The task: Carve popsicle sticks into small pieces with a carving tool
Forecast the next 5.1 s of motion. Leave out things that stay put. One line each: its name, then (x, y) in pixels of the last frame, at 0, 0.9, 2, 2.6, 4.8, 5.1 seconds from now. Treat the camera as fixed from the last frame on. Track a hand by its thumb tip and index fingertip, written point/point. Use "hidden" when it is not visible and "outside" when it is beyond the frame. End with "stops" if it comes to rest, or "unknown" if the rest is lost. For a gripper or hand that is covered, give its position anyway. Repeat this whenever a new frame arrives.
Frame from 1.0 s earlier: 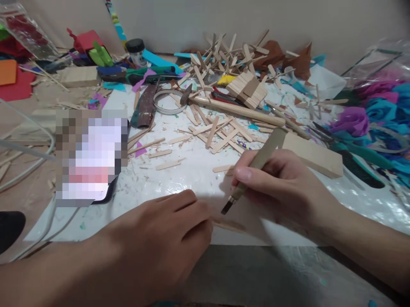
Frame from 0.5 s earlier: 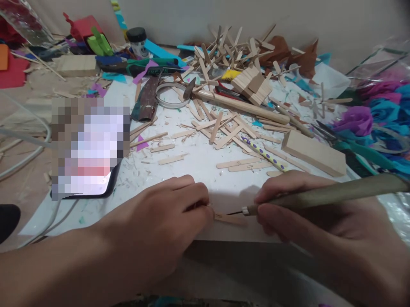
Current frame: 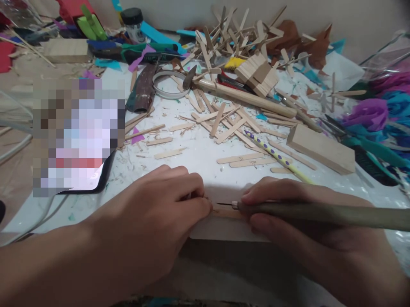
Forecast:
carving tool with olive wooden handle: (314, 214) (292, 235) (289, 232) (299, 223) (295, 236) (303, 210)
right hand: (247, 206)/(247, 210) (244, 217)/(239, 220) (239, 215)/(246, 228) (239, 206)/(254, 225) (250, 220)/(248, 225) (242, 209)/(254, 223)

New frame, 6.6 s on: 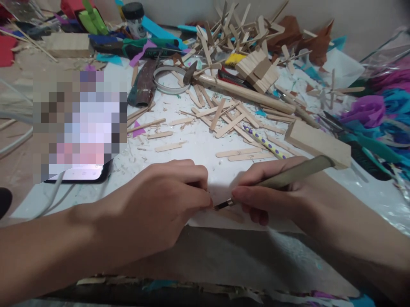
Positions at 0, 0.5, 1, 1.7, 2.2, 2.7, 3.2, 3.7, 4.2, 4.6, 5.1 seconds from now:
carving tool with olive wooden handle: (273, 183) (272, 181) (302, 182) (293, 227) (272, 236) (242, 240) (300, 233) hidden (316, 242) (332, 252) (316, 250)
wooden popsicle stick: (217, 211) (217, 212) (216, 206) (212, 196) (210, 196) (210, 198) (210, 197) (233, 239) (223, 252) (226, 243) (220, 248)
left hand: (196, 194)/(202, 221) (199, 195)/(201, 221) (203, 196)/(206, 214) (200, 187)/(195, 202) (195, 186)/(197, 205) (192, 187)/(199, 205) (194, 188)/(198, 204) (210, 234)/(219, 248) outside/(219, 259) (218, 303)/(225, 260) (214, 306)/(219, 259)
right hand: (227, 188)/(248, 212) (225, 183)/(242, 210) (248, 181)/(250, 196) (245, 205)/(242, 210) (243, 217)/(225, 219) (232, 229)/(213, 227) unknown

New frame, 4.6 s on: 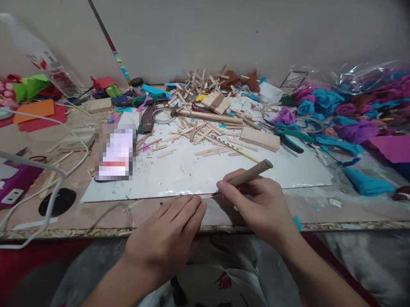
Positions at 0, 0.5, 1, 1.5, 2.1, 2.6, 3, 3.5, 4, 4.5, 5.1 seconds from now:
carving tool with olive wooden handle: (242, 179) (235, 179) (232, 183) (232, 186) (228, 187) (217, 187) (233, 178) (226, 185) (228, 183) (226, 187) (231, 182)
wooden popsicle stick: (204, 197) (202, 203) (204, 207) (203, 206) (202, 206) (193, 204) (203, 206) stops
left hand: (201, 226)/(205, 208) (199, 229)/(203, 211) (198, 231)/(201, 212) (196, 226)/(205, 210) (197, 225)/(202, 211) (199, 227)/(200, 216) (200, 223)/(203, 209) stops
right hand: (217, 182)/(220, 191) (213, 185)/(219, 202) (211, 187)/(219, 206) (206, 195)/(211, 207) (203, 193)/(209, 209) (196, 196)/(204, 209) (208, 179)/(212, 195) (206, 192)/(210, 201) (208, 189)/(211, 194) (206, 195)/(210, 202) (213, 180)/(217, 198)

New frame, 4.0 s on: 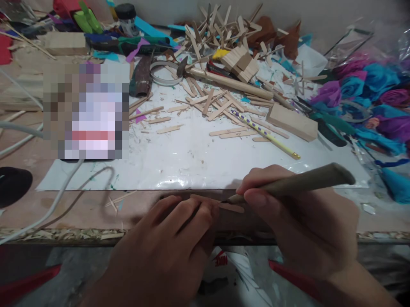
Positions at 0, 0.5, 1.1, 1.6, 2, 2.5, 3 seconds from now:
carving tool with olive wooden handle: (282, 188) (272, 192) (287, 188) (291, 185) (300, 210) (290, 224) (289, 231)
wooden popsicle stick: (220, 206) (221, 206) (219, 206) (213, 208) stops
left hand: (211, 228)/(216, 213) (211, 227)/(216, 213) (207, 227)/(217, 213) (216, 242)/(218, 225) (202, 220)/(211, 213) (193, 220)/(206, 217) (192, 219)/(207, 216)
right hand: (241, 193)/(243, 198) (232, 197)/(240, 209) (258, 181)/(256, 208) (245, 188)/(254, 196) (246, 202)/(248, 205) (242, 213)/(242, 208) (241, 231)/(238, 216)

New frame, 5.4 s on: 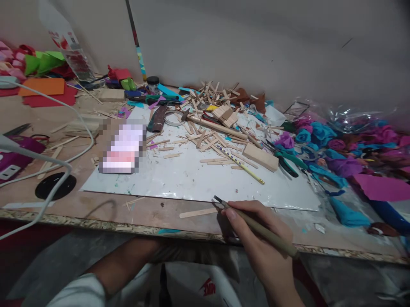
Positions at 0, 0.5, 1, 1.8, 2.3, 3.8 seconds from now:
carving tool with olive wooden handle: (254, 226) (259, 228) (256, 227) (246, 211) (248, 213) (231, 237)
right hand: (227, 207)/(226, 209) (231, 209)/(230, 209) (229, 206)/(228, 203) (220, 204)/(219, 204) (220, 204)/(218, 206) (217, 226)/(209, 223)

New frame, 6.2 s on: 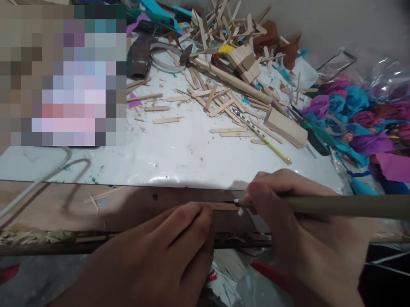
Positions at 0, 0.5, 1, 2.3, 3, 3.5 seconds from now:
carving tool with olive wooden handle: (317, 206) (290, 195) (273, 197) (221, 161) (308, 226) (303, 227)
left hand: (206, 250)/(211, 229) (207, 250)/(213, 229) (207, 248)/(211, 228) (208, 241)/(211, 232) (207, 249)/(213, 229) (218, 249)/(234, 221)
right hand: (247, 182)/(250, 213) (221, 190)/(237, 214) (216, 191)/(226, 215) (190, 154)/(220, 177) (262, 216)/(263, 213) (249, 219)/(253, 219)

